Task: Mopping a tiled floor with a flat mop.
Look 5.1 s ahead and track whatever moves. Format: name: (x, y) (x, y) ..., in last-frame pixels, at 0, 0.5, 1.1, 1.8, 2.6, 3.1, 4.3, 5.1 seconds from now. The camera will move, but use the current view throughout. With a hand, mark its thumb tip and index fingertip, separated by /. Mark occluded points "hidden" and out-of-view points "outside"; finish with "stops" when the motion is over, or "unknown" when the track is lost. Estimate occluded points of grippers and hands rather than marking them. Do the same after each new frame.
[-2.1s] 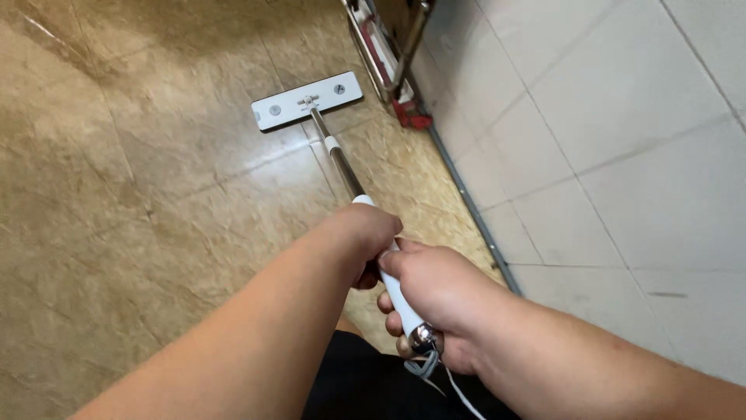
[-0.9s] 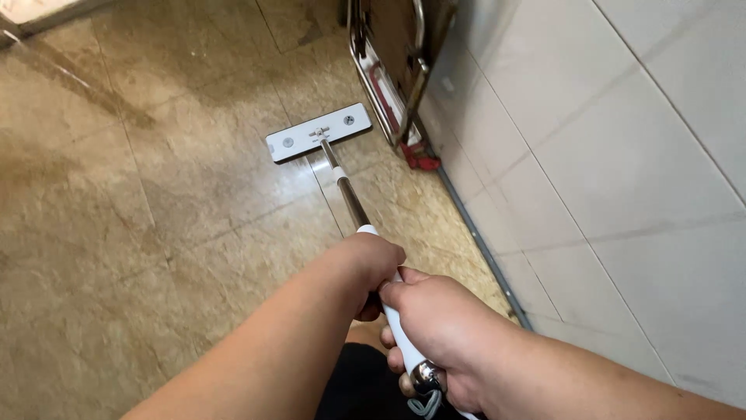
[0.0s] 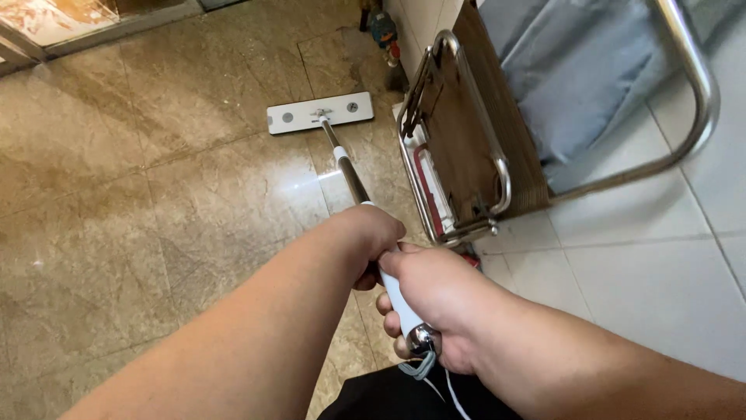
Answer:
white flat mop with metal handle: (353, 181) (345, 172) (352, 304) outside outside (231, 349) (146, 272) outside
left hand: (401, 233)/(404, 251) (393, 220)/(394, 244) (399, 340)/(397, 364) outside outside (307, 373)/(312, 390) (234, 286)/(243, 306) outside
right hand: (387, 258)/(372, 272) (375, 249)/(362, 267) (383, 412)/outside outside outside outside (187, 349)/(179, 362) outside

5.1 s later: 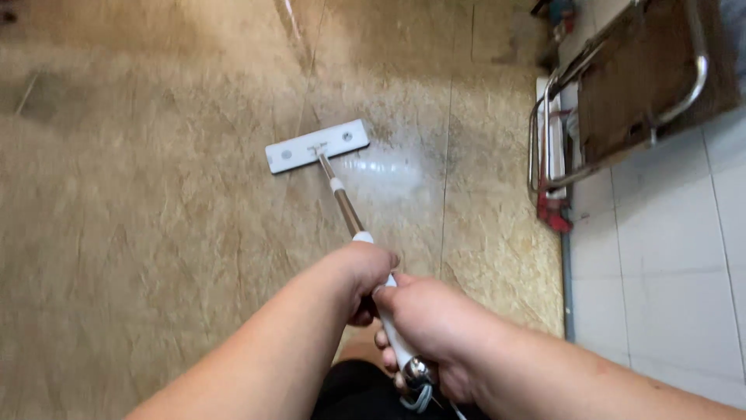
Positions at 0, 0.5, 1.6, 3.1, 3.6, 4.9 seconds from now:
white flat mop with metal handle: (349, 211) (403, 341) (314, 156) (210, 53) (226, 89) (298, 299)
left hand: (396, 258)/(397, 282) (447, 354)/(461, 384) (349, 188)/(372, 209) (251, 78)/(271, 98) (267, 112)/(293, 127) (347, 306)/(363, 311)
right hand: (375, 294)/(362, 303) outside (342, 237)/(332, 233) (238, 93)/(232, 96) (255, 131)/(251, 138) (352, 407)/outside

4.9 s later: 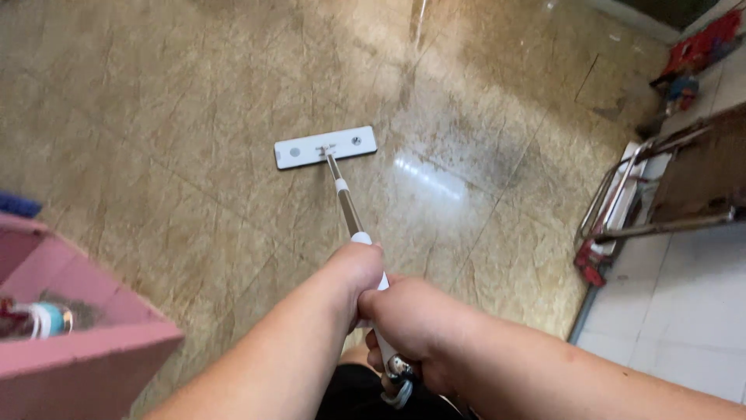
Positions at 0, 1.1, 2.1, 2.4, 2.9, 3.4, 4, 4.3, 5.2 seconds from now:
white flat mop with metal handle: (350, 211) (332, 202) (301, 75) (310, 68) (316, 114) (334, 207) outside outside (432, 219)
left hand: (379, 243)/(388, 258) (360, 239)/(371, 259) (329, 111)/(343, 134) (340, 108)/(358, 132) (349, 161)/(359, 190) (355, 256)/(353, 288) outside outside (427, 273)/(411, 291)
right hand: (358, 305)/(350, 315) (332, 297)/(324, 305) (303, 126)/(296, 134) (319, 120)/(315, 126) (309, 181)/(312, 159) (314, 303)/(300, 295) outside outside (395, 290)/(393, 281)

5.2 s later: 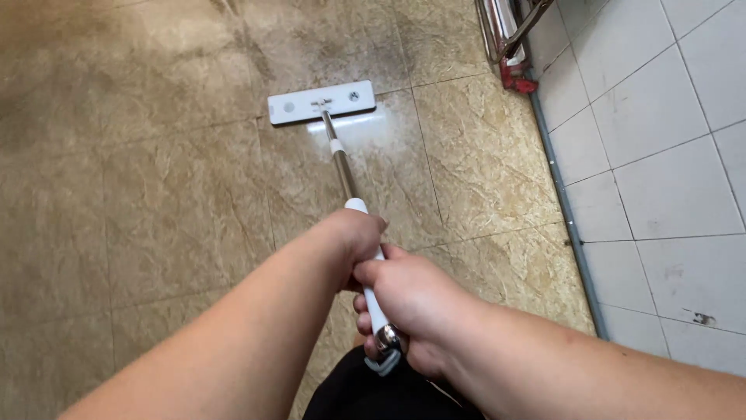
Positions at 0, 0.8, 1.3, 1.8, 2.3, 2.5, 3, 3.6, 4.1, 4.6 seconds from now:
white flat mop with metal handle: (345, 175) (385, 211) (521, 395) outside outside outside (557, 360) (457, 163) (446, 152) (554, 306)
left hand: (384, 218)/(386, 242) (423, 251)/(420, 274) (543, 408)/outside outside outside outside (573, 375)/(565, 392) (481, 203)/(482, 231) (474, 193)/(474, 223) (572, 335)/(566, 353)
right hand: (358, 265)/(351, 258) (409, 313)/(401, 310) outside outside outside outside outside (493, 251)/(481, 258) (484, 229)/(471, 220) outside/(594, 395)

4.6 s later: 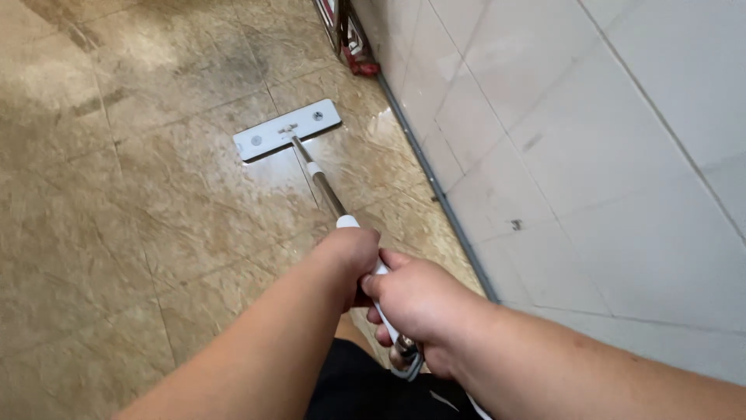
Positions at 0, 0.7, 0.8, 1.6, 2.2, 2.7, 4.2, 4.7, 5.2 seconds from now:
white flat mop with metal handle: (330, 195) (409, 322) (418, 329) (440, 342) (394, 275) (312, 142) (339, 399) outside outside
left hand: (374, 231)/(381, 255) (447, 344)/(453, 369) (452, 352)/(455, 379) (471, 363)/(481, 387) (429, 303)/(431, 315) (352, 177)/(362, 199) (387, 383)/(403, 386) outside outside
right hand: (363, 275)/(357, 261) outside outside outside (431, 404)/(416, 362) (321, 218)/(315, 209) outside outside outside

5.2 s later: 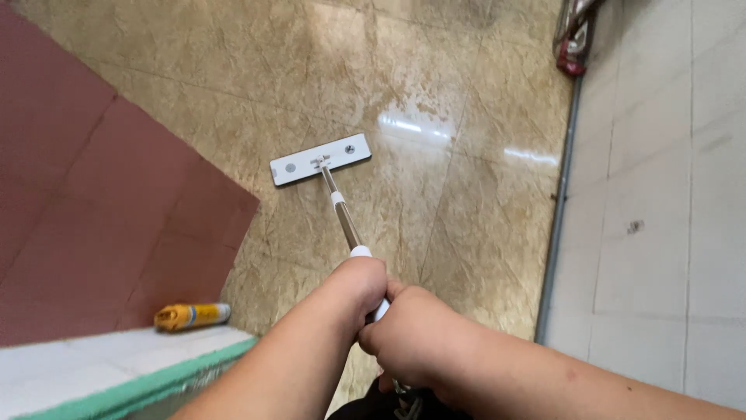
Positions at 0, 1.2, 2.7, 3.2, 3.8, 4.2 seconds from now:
white flat mop with metal handle: (347, 225) (263, 49) (354, 139) (378, 140) (406, 287) (421, 370)
left hand: (378, 251)/(392, 272) (308, 90)/(330, 103) (390, 206)/(393, 222) (403, 209)/(396, 225) (420, 361)/(395, 342) outside
right hand: (363, 340)/(358, 310) (292, 81)/(290, 75) (365, 208)/(380, 192) (371, 212)/(379, 206) outside/(397, 380) outside

